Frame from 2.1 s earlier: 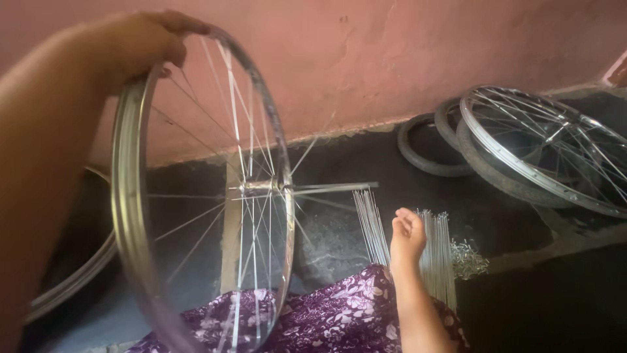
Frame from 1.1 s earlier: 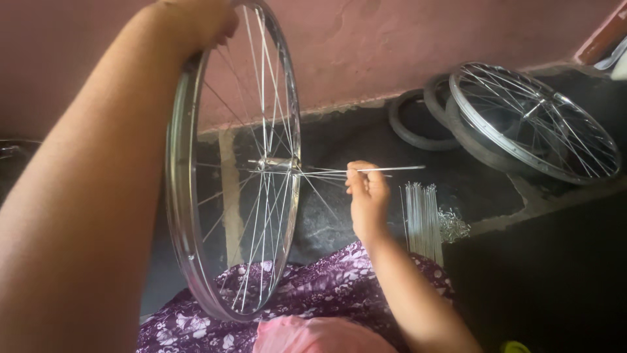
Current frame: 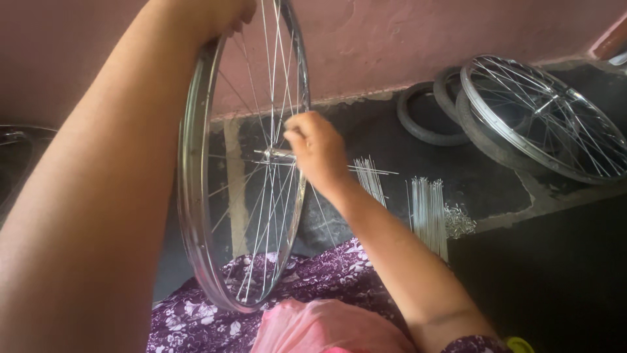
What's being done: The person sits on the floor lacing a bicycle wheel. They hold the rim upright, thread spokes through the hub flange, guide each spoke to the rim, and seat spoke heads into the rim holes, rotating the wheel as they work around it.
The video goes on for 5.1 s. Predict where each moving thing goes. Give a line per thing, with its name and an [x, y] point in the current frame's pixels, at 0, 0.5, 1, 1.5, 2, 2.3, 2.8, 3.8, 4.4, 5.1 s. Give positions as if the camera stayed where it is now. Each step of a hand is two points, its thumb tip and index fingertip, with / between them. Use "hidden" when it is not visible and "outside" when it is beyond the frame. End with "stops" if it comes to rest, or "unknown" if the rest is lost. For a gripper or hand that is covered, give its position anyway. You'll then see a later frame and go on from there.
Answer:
spoked bicycle wheel: [268, 155] [265, 158] [269, 158] [280, 161] [283, 137] [292, 127] [277, 155] [269, 167] [277, 161] [269, 159]
left hand: [249, 9]/[241, 21] [222, 27]/[215, 34] [233, 24]/[222, 33] [257, 28]/[246, 28] [200, 158]/[161, 116] [212, 211]/[185, 195] [184, 155]/[137, 108] [242, 46]/[209, 44] [260, 32]/[243, 42] [256, 28]/[237, 42]
right hand: [288, 135]/[289, 129] [388, 147]/[403, 140] [326, 187]/[335, 156] [382, 206]/[361, 183] [368, 194]/[349, 168] [372, 185]/[353, 162] [368, 201]/[353, 181] [353, 219]/[348, 200] [383, 215]/[385, 193] [322, 176]/[316, 171]

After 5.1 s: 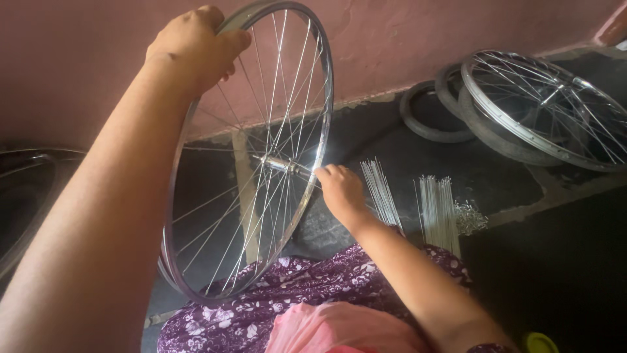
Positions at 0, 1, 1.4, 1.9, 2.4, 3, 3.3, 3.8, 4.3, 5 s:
spoked bicycle wheel: [267, 163] [262, 162] [262, 161] [263, 166] [265, 169] [264, 170] [267, 170] [265, 174] [263, 176] [252, 165]
left hand: [243, 36]/[228, 51] [226, 39]/[219, 46] [223, 40]/[212, 51] [234, 45]/[219, 54] [232, 50]/[212, 55] [220, 76]/[200, 78] [202, 157]/[181, 149] [232, 188]/[222, 140] [205, 264]/[195, 207] [164, 186]/[162, 170]
right hand: [323, 177]/[317, 173] [296, 219]/[287, 206] [276, 225]/[269, 221] [281, 121]/[272, 92] [276, 113]/[267, 90] [278, 106]/[273, 110] [278, 117]/[270, 122] [267, 169]/[260, 172] [258, 208]/[249, 199] [469, 240]/[477, 237]

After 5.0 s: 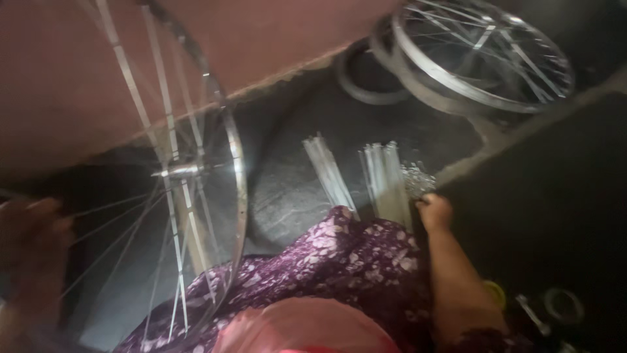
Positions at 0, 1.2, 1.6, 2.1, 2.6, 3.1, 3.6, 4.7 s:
spoked bicycle wheel: [157, 173] [154, 174] [139, 175] [172, 185] [173, 195] [172, 197] [178, 193] [152, 209]
small metal spoke nipple: hidden hidden hidden [273, 338] outside [292, 306] [294, 238] [231, 247]
left hand: [30, 227]/[26, 205] [57, 281]/[29, 204] [131, 229]/[98, 169] [212, 255]/[211, 205] [239, 232]/[247, 231] [231, 240]/[244, 235] [252, 228]/[266, 222] [246, 226]/[258, 221]
right hand: [415, 200]/[423, 195] [426, 188]/[428, 192] [375, 196]/[367, 204] [268, 339]/[271, 334] outside [307, 340]/[309, 336] [306, 241]/[294, 226] [244, 247]/[229, 244]

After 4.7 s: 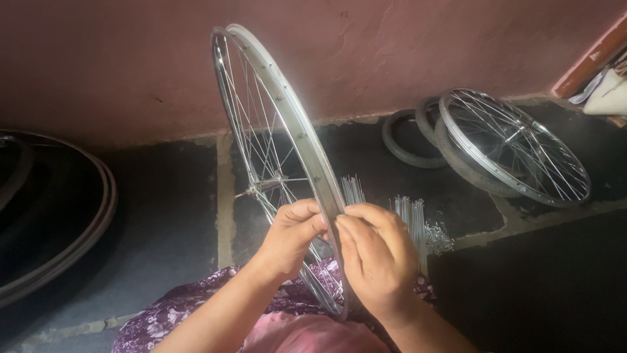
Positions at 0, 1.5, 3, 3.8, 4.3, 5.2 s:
spoked bicycle wheel: [276, 181] [270, 181] [272, 182] [263, 177] [225, 170] [229, 165]
small metal spoke nipple: [338, 219] [328, 233] hidden hidden hidden hidden
left hand: [327, 217]/[335, 217] [324, 227]/[337, 225] [313, 234]/[324, 228] [257, 218]/[289, 199] [147, 232]/[142, 193] [126, 229]/[132, 187]
right hand: [343, 224]/[343, 214] [339, 248]/[331, 234] [322, 286]/[349, 271] [279, 297]/[302, 238] [273, 233]/[264, 222] [259, 135]/[271, 109]

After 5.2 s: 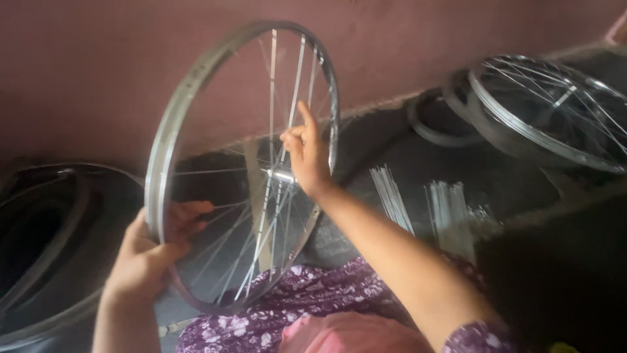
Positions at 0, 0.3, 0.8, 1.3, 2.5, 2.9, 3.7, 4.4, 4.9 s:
spoked bicycle wheel: [266, 175] [265, 173] [268, 177] [274, 179] [282, 179] [263, 174] [289, 160] [299, 173] [317, 180]
left hand: [184, 245]/[184, 207] [204, 246]/[204, 210] [212, 261]/[213, 221] [226, 267]/[228, 232] [232, 262]/[237, 226] [179, 211]/[189, 212] [214, 216]/[217, 167] [346, 223]/[338, 205] [356, 234]/[365, 228]
right hand: [291, 140]/[299, 113] [268, 182]/[237, 163] [264, 178]/[242, 158] [267, 170]/[264, 168] [332, 222]/[329, 207] [486, 232]/[491, 226] [500, 231]/[503, 231] [395, 291]/[391, 288] [371, 327]/[364, 325]

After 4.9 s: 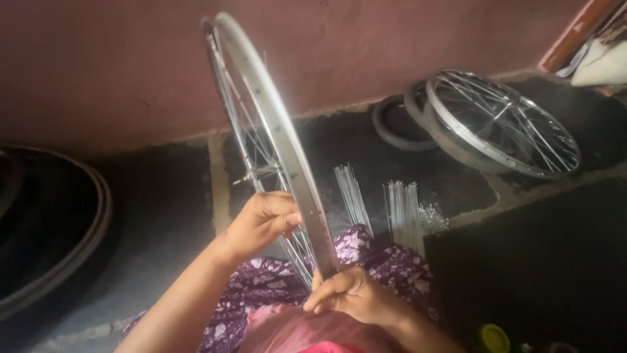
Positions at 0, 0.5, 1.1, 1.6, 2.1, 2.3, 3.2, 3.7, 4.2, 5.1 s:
spoked bicycle wheel: [271, 169] [254, 180] [263, 171] [263, 171] [264, 170] [262, 171] [252, 173] stops
small metal spoke nipple: hidden hidden [365, 239] [329, 215] [327, 216] [321, 217] [316, 214] [316, 221] [324, 222] hidden
left hand: [306, 221]/[316, 216] [313, 240]/[314, 238] [316, 221]/[325, 222] [317, 218]/[324, 214] [316, 218]/[322, 212] [313, 219]/[322, 212] [313, 222]/[320, 215] [311, 224]/[317, 215] [318, 228]/[321, 225] [314, 228]/[326, 224]
right hand: [318, 309]/[311, 308] [327, 332]/[322, 331] [377, 249]/[370, 240] [336, 222]/[335, 212] [333, 224]/[330, 213] [325, 227]/[323, 218] [329, 229]/[320, 216] [320, 229]/[318, 222] [327, 232]/[325, 227] [344, 252]/[348, 226]

